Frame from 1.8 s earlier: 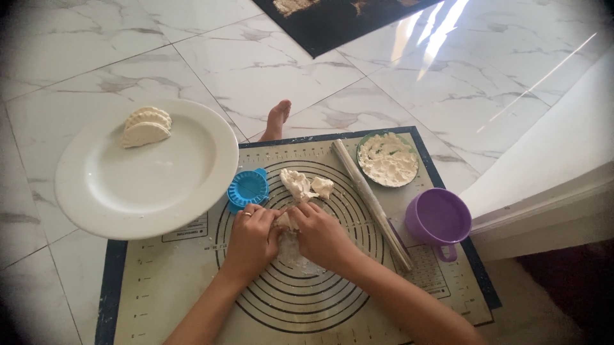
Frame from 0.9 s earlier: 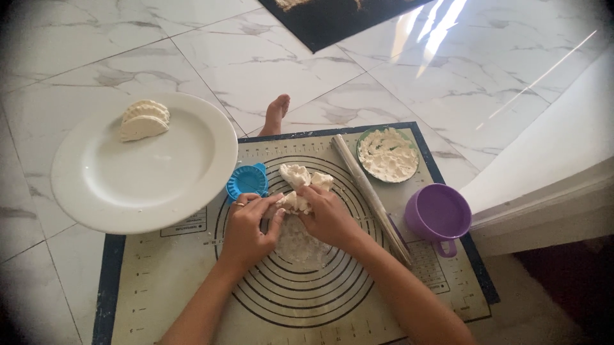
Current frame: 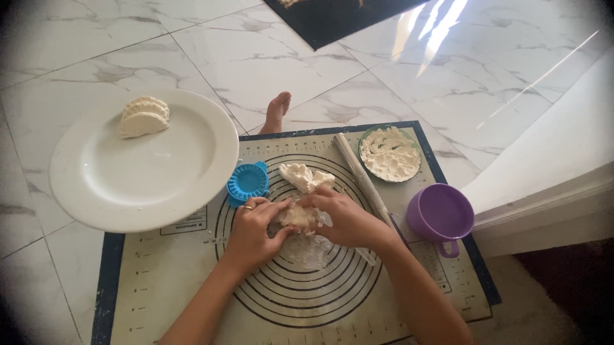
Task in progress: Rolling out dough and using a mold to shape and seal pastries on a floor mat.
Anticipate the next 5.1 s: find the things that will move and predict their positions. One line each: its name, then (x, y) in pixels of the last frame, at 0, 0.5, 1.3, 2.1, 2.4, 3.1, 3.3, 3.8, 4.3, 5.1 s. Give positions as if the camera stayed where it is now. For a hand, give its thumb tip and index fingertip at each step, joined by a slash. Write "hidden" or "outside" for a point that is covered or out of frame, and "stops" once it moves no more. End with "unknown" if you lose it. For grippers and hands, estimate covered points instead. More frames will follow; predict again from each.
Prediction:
small lump of white dough: (299, 217) (298, 213) (298, 206) (297, 217) (301, 212) (298, 201) (300, 199) (302, 191) (292, 225) (286, 217)
left hand: (295, 229)/(291, 202) (295, 217)/(290, 208) (295, 206)/(286, 206) (306, 235)/(288, 207) (301, 223)/(291, 204) (294, 209)/(285, 196) (296, 207)/(288, 192) (297, 205)/(287, 183) (288, 215)/(279, 208) (292, 227)/(280, 209)
right hand: (310, 230)/(299, 203) (312, 220)/(295, 209) (308, 208)/(294, 200) (314, 224)/(296, 200) (308, 218)/(300, 197) (305, 205)/(301, 189) (304, 206)/(302, 184) (316, 204)/(311, 168) (295, 240)/(286, 202) (293, 225)/(288, 202)

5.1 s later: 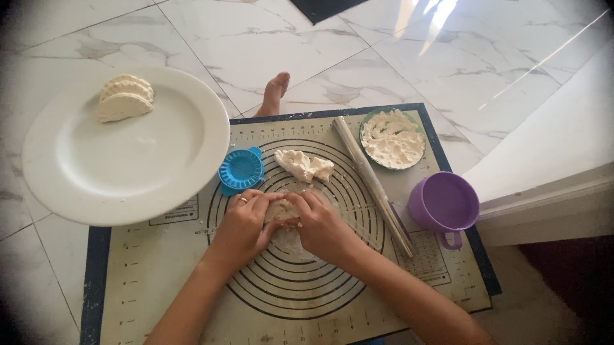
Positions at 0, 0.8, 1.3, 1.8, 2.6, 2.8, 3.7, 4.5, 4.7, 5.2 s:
left hand: (288, 222)/(276, 202) (283, 228)/(282, 192) (290, 224)/(284, 190) (288, 226)/(282, 186) stops
right hand: (289, 219)/(284, 195) (304, 211)/(298, 208) (293, 219)/(293, 215) (299, 222)/(296, 224) (289, 220)/(289, 219) (300, 208)/(301, 208) (343, 173)/(343, 167) (338, 172)/(341, 177) (341, 176)/(345, 168) (332, 222)/(332, 198)

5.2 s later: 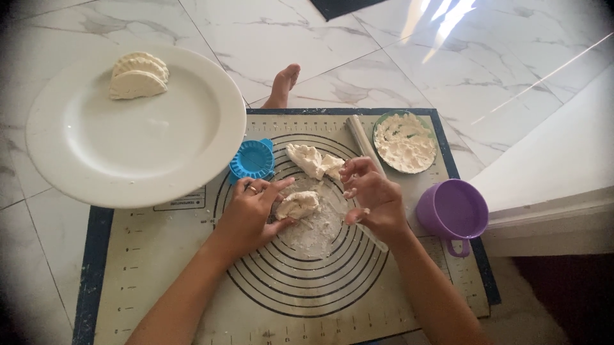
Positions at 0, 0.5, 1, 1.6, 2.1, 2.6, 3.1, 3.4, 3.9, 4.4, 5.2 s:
small lump of white dough: (297, 205) (298, 205) (298, 205) (294, 207) (292, 202) (296, 188) (296, 210) (295, 205) (293, 201) (295, 199) (306, 210)
left hand: (291, 221)/(292, 179) (291, 221)/(293, 179) (291, 222)/(293, 179) (292, 222)/(284, 196) (299, 208)/(284, 194) (291, 195)/(286, 179) (294, 234)/(295, 189) (293, 222)/(294, 189) (294, 208)/(288, 196) (290, 205)/(285, 197) (287, 206)/(293, 184)
right hand: (347, 220)/(347, 195) (355, 167)/(354, 159) (374, 204)/(356, 184) (307, 216)/(295, 189) (303, 206)/(295, 190) (306, 195)/(297, 179) (312, 226)/(302, 192) (307, 216)/(298, 191) (309, 207)/(299, 194) (310, 205)/(301, 191) (314, 231)/(312, 197)

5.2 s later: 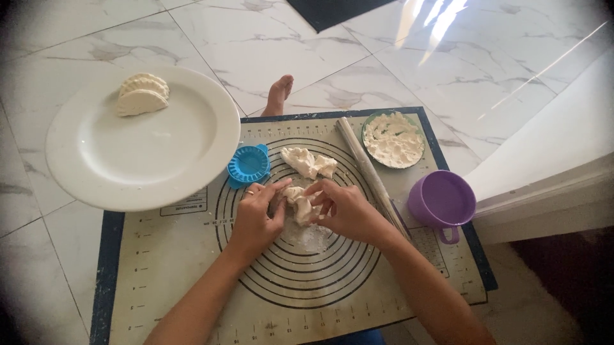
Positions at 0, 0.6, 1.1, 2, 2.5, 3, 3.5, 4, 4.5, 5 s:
left hand: (284, 202)/(289, 181) (301, 230)/(284, 177) (295, 205)/(283, 196) (289, 210)/(290, 212) (287, 200)/(287, 198) (308, 214)/(300, 203) (305, 206)/(308, 199) (310, 210)/(309, 204) (311, 220)/(314, 213) (308, 222)/(306, 216)
right hand: (310, 223)/(307, 192) (310, 222)/(291, 179) (299, 208)/(287, 182) (315, 210)/(295, 195) (320, 209)/(310, 211) (303, 200)/(304, 181) (307, 195)/(310, 179) (305, 198)/(307, 183) (306, 203)/(303, 176) (297, 214)/(286, 189)

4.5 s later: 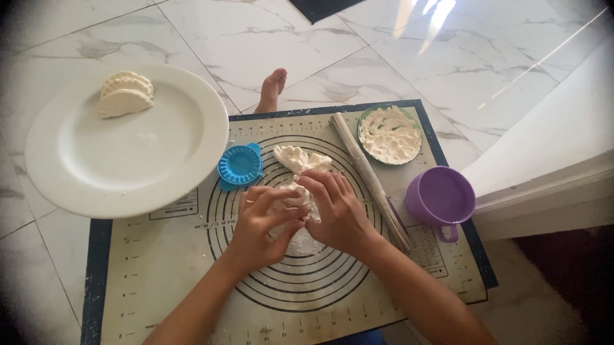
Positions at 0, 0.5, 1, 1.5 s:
left hand: (305, 222)/(308, 215) (302, 224)/(301, 218) (290, 212)/(287, 185) (288, 206)/(287, 195)
right hand: (300, 205)/(296, 178) (291, 216)/(279, 192) (301, 204)/(293, 187) (303, 200)/(296, 197)

